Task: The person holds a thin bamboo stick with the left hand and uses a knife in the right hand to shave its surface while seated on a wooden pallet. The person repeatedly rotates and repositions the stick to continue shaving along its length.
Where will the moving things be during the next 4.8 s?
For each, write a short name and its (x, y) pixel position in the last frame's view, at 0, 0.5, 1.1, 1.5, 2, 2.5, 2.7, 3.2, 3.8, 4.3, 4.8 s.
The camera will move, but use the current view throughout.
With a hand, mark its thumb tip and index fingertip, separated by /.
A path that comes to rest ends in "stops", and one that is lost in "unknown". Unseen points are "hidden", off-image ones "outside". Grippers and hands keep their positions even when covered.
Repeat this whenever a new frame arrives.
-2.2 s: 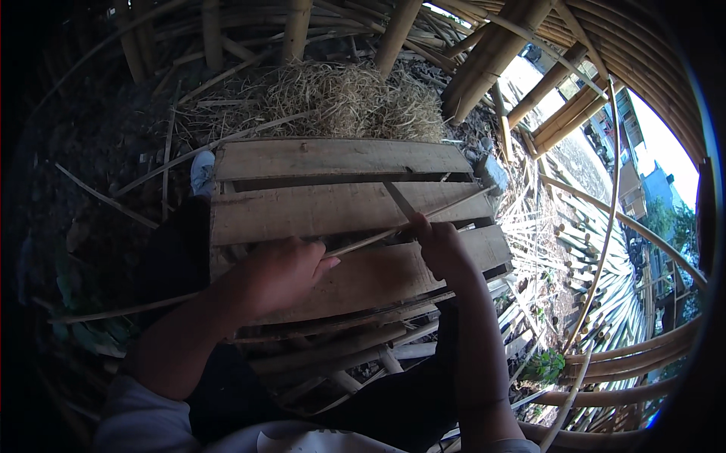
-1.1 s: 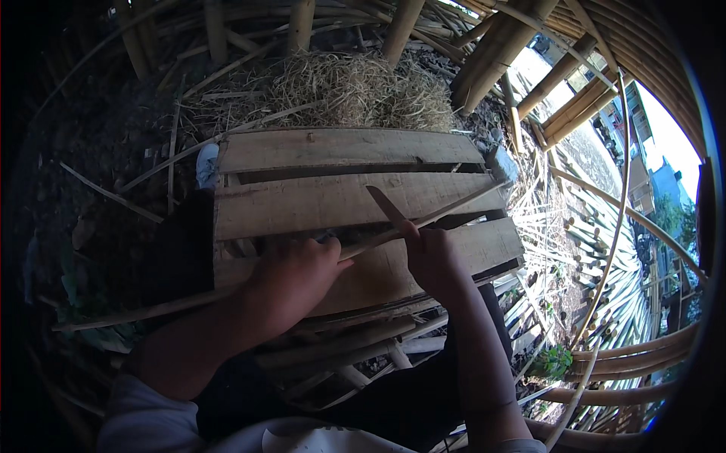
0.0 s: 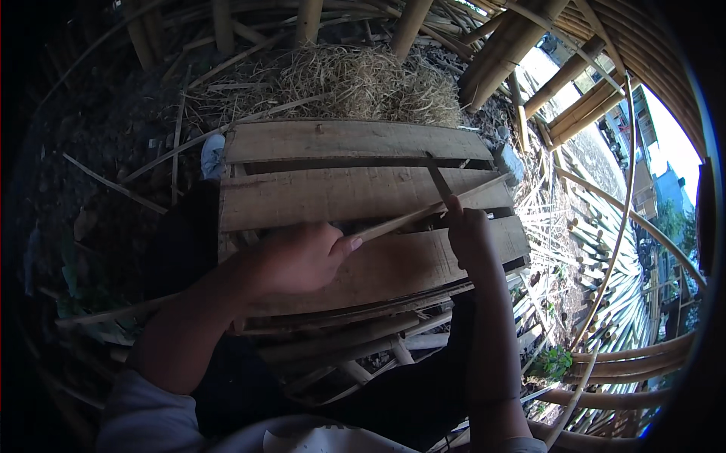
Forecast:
thin bamboo stick: (357, 239) (359, 241) (357, 240) (355, 245) (354, 246) (351, 236) (345, 213) (378, 210) (383, 242) (389, 257) (377, 272)
knife with steel blade: (447, 194) (447, 199) (446, 194) (390, 216) (395, 215) (400, 205) (422, 182) (481, 174) (518, 174) (442, 214) (415, 231)
left hand: (357, 241)/(326, 267) (360, 243)/(329, 268) (356, 245)/(329, 269) (359, 253)/(331, 264) (352, 258)/(328, 267) (350, 242)/(322, 263) (347, 219)/(321, 244) (391, 207)/(361, 228) (367, 246)/(363, 272) (360, 274)/(357, 300) (350, 304)/(362, 324)
right hand: (451, 200)/(447, 234) (454, 197)/(447, 230) (444, 192)/(447, 224) (402, 220)/(409, 248) (402, 219)/(410, 256) (406, 209)/(413, 234) (425, 192)/(428, 222) (485, 185)/(467, 202) (516, 183)/(494, 193) (449, 208)/(442, 239) (411, 227)/(423, 253)

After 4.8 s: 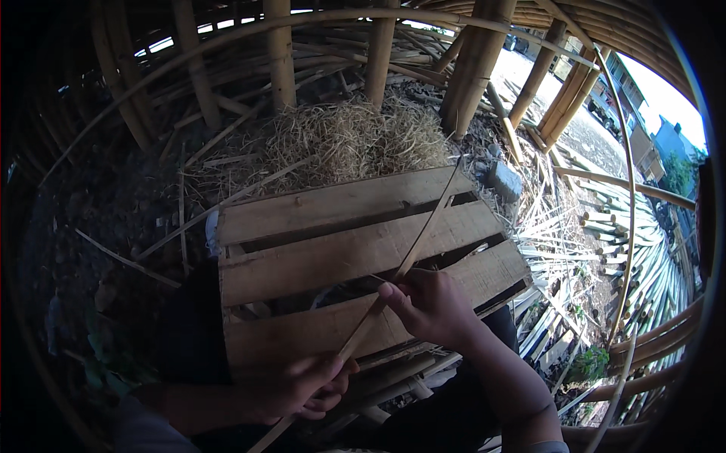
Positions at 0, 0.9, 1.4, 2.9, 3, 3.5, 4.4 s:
thin bamboo stick: (363, 328) (353, 327) (355, 341) (347, 343) (348, 343) (344, 336) (340, 339)
knife with steel blade: (392, 285) (380, 297) (349, 342) (372, 316) (381, 308) (361, 314) (383, 280)
left hand: (339, 360)/(357, 375) (340, 368)/(344, 334) (335, 384)/(322, 380) (341, 365)/(325, 370) (342, 362)/(327, 368) (337, 359)/(321, 365) (335, 361)/(316, 369)
right hand: (384, 284)/(408, 303) (387, 305)/(400, 310) (361, 353)/(379, 357) (381, 317)/(403, 323) (391, 312)/(411, 319) (376, 325)/(396, 328) (383, 290)/(398, 288)

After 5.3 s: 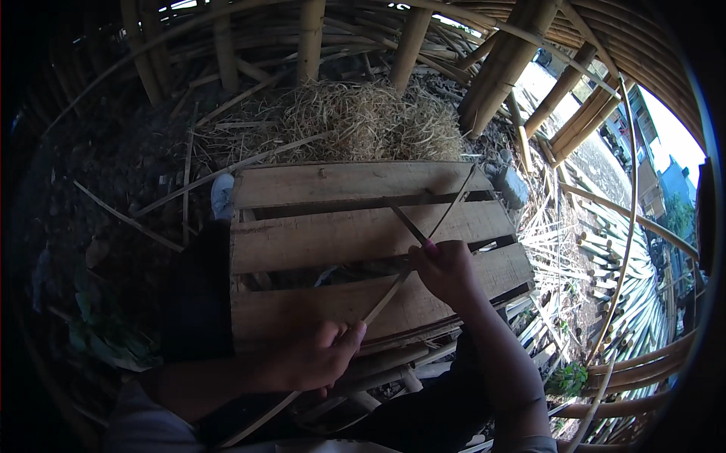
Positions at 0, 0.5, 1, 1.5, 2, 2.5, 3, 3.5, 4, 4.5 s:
thin bamboo stick: (370, 318) (386, 306) (382, 310) (358, 311) (357, 305) (360, 308) (362, 306) (358, 305) (353, 308) (354, 310)
knife with steel blade: (422, 239) (406, 259) (455, 211) (447, 209) (439, 207) (439, 210) (445, 210) (441, 200) (437, 204) (445, 199)
left hand: (364, 327)/(345, 365) (376, 305)/(378, 338) (378, 319)/(377, 342) (357, 330)/(358, 301) (350, 332)/(352, 297) (353, 336)/(357, 298) (357, 331)/(359, 295) (353, 329)/(352, 300) (345, 333)/(344, 305) (347, 338)/(346, 309)
right hand: (413, 251)/(424, 267) (404, 275)/(406, 279) (460, 218)/(460, 230) (453, 216)/(455, 214) (444, 211)/(443, 206) (443, 213)/(444, 215) (450, 209)/(452, 212) (449, 203)/(460, 228) (442, 206)/(456, 231) (446, 204)/(461, 227)

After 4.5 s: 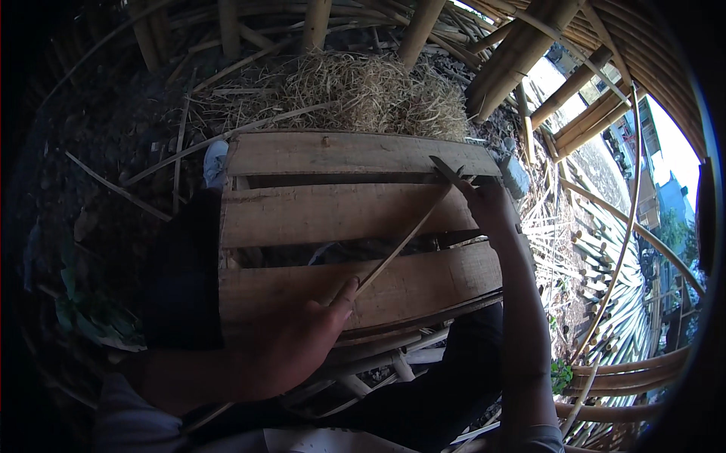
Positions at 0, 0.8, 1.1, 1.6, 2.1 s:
knife with steel blade: (457, 181) (451, 193) (444, 200) (399, 238) (427, 218)
right hand: (458, 187)/(470, 212) (455, 196)/(468, 222) (443, 209)/(453, 236) (409, 238)/(425, 260) (433, 220)/(442, 244)

